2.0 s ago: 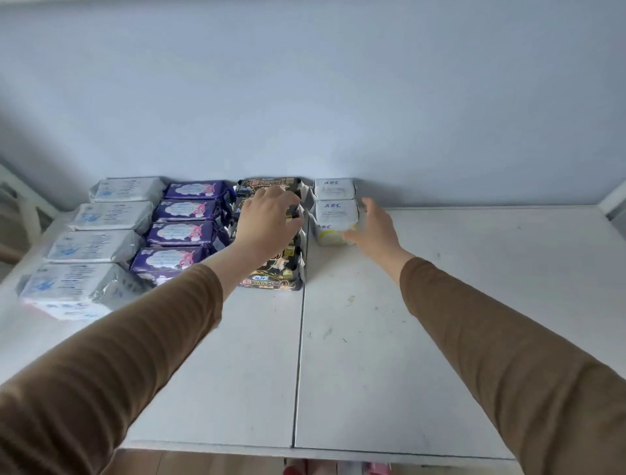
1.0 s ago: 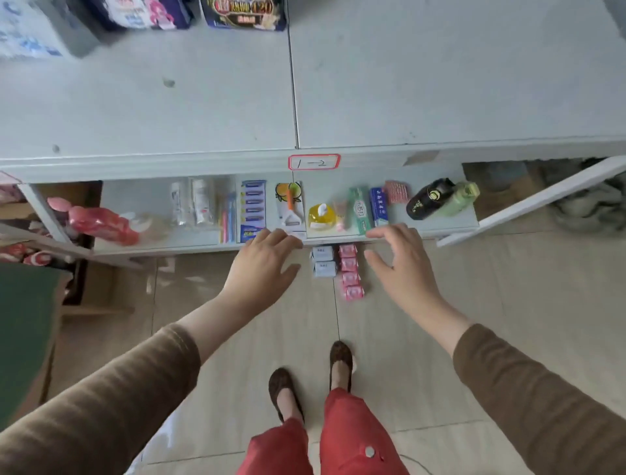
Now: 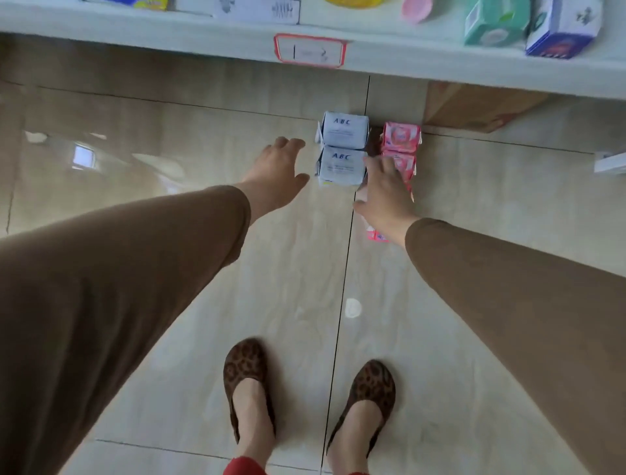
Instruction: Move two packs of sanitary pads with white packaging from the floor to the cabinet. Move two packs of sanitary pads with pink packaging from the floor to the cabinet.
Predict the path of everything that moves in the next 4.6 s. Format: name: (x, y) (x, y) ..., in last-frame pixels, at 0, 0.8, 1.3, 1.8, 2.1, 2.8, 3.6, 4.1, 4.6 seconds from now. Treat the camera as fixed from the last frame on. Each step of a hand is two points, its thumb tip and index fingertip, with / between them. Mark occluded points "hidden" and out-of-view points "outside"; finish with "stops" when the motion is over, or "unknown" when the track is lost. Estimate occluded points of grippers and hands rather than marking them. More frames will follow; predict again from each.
white ABC sanitary pad pack: (341, 166) (347, 227) hidden hidden hidden hidden hidden hidden hidden
white ABC sanitary pad pack: (344, 130) (329, 158) hidden hidden hidden hidden hidden hidden hidden
left hand: (304, 175)/(298, 143) (318, 184)/(309, 151) unknown
right hand: (359, 204)/(365, 164) (355, 246)/(368, 220) unknown

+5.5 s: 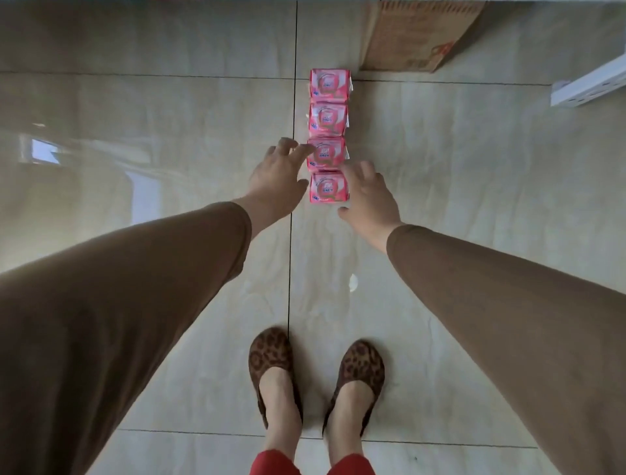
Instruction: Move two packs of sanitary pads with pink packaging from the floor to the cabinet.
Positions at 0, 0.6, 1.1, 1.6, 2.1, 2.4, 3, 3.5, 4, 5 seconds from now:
pink sanitary pad pack: (329, 187) (337, 213) (494, 119) hidden hidden hidden hidden hidden hidden hidden
pink sanitary pad pack: (327, 153) (328, 175) (275, 77) hidden hidden hidden hidden hidden hidden hidden
left hand: (301, 178)/(310, 145) (321, 196)/(316, 161) (285, 151)/(239, 41) unknown
right hand: (345, 208)/(339, 170) (348, 230)/(344, 201) (515, 202)/(559, 95) unknown

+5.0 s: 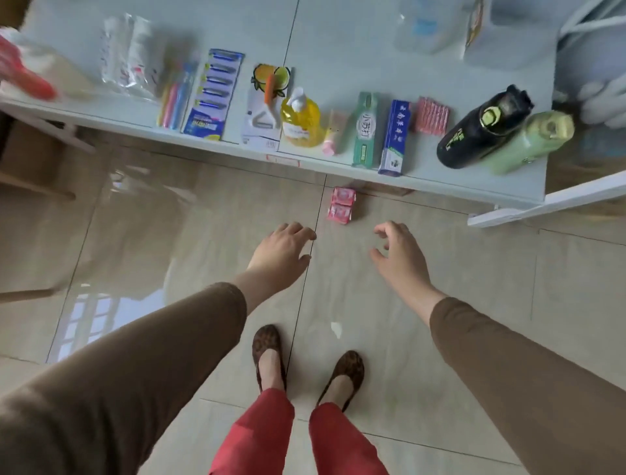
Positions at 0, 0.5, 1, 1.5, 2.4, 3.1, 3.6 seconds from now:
pink sanitary pad pack: (339, 214) (339, 214) (335, 222) (359, 246) hidden hidden outside
pink sanitary pad pack: (343, 197) (343, 197) (345, 199) (327, 231) hidden outside outside
left hand: (309, 253)/(314, 234) (317, 229)/(318, 211) (339, 203)/(342, 183) (332, 242)/(323, 222) unknown
right hand: (373, 250)/(375, 233) (344, 237)/(349, 214) (338, 231)/(343, 214) (350, 256)/(362, 239) unknown

